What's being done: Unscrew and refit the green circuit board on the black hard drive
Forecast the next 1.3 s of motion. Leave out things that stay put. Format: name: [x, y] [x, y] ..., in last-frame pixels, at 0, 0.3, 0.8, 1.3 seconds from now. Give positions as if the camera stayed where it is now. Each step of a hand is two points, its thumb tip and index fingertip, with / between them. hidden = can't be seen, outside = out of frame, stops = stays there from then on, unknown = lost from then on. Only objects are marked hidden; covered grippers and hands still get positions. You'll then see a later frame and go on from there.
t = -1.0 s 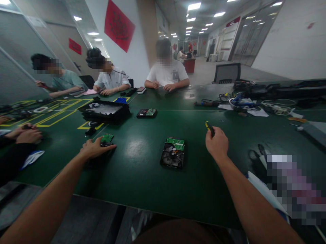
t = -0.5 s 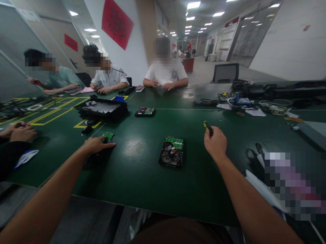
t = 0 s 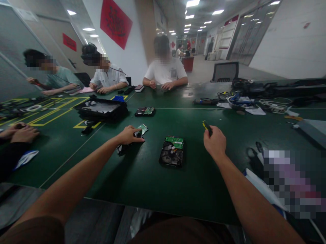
black hard drive: [130, 140] [150, 133] [179, 126] [182, 126]
green circuit board: [142, 129] [161, 124] [189, 123] [196, 124]
left hand: [144, 140]/[142, 129] [161, 136]/[161, 125] [189, 133]/[188, 121] [184, 123]/[178, 118]

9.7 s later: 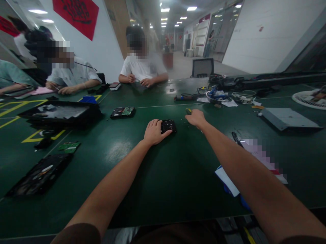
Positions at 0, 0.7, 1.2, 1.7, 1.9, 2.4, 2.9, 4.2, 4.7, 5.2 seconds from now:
green circuit board: hidden [180, 120] [175, 120] [172, 129] [171, 130] [173, 129] [173, 129] [173, 128] stops
yellow and black screwdriver: [188, 111] [183, 119] [186, 117] [185, 125] [183, 126] stops
left hand: [171, 131]/[163, 121] [170, 131]/[164, 121] [173, 139]/[167, 122] [174, 138]/[167, 123] [173, 137]/[168, 124] [172, 137]/[172, 131] [173, 137]/[173, 130] [172, 137]/[174, 131] [170, 134]/[172, 129] [169, 135]/[169, 123]
right hand: [187, 116]/[190, 115] [187, 121]/[182, 118] [181, 118]/[182, 117] [176, 127]/[179, 126] [176, 127]/[179, 128] [177, 128]/[179, 129] [177, 128]/[179, 129] [176, 128]/[177, 127] [178, 127]/[180, 120] [178, 126]/[179, 120]

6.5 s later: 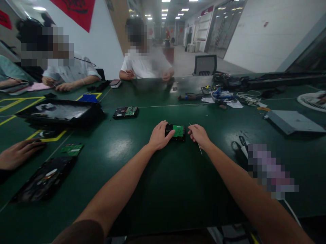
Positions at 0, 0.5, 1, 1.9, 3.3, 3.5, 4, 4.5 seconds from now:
green circuit board: [178, 131] [178, 132] [178, 132] [179, 132] [179, 140] [174, 138] [174, 138] [164, 135]
yellow and black screwdriver: [194, 134] [198, 137] [202, 140] [203, 144] [192, 137] [192, 136] stops
left hand: [173, 130]/[169, 123] [173, 129]/[168, 123] [172, 129]/[168, 125] [169, 128]/[168, 125] [173, 147]/[179, 141] [163, 144]/[173, 137] [181, 144]/[170, 130] [168, 139]/[161, 128]

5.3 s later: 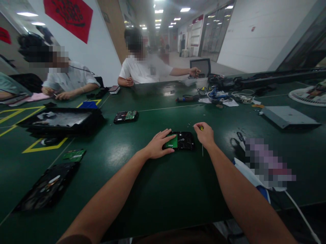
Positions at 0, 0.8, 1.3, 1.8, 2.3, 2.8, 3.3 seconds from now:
green circuit board: [172, 142] [175, 133] [181, 135] stops
yellow and black screwdriver: [202, 129] [196, 132] [195, 131] [194, 133] stops
left hand: [173, 151]/[176, 135] [177, 141]/[173, 130] [185, 151]/[181, 134] stops
right hand: [195, 125]/[195, 125] [190, 131]/[189, 131] [189, 130]/[187, 131] [188, 133]/[187, 133] stops

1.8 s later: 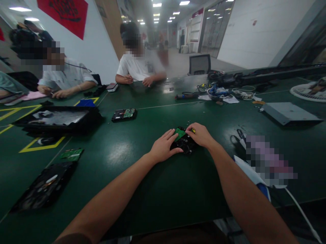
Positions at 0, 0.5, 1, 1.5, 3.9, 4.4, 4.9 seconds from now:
left hand: [183, 151]/[178, 134] [183, 151]/[178, 134] [183, 151]/[179, 134] [183, 151]/[179, 134] [180, 142]/[175, 132] stops

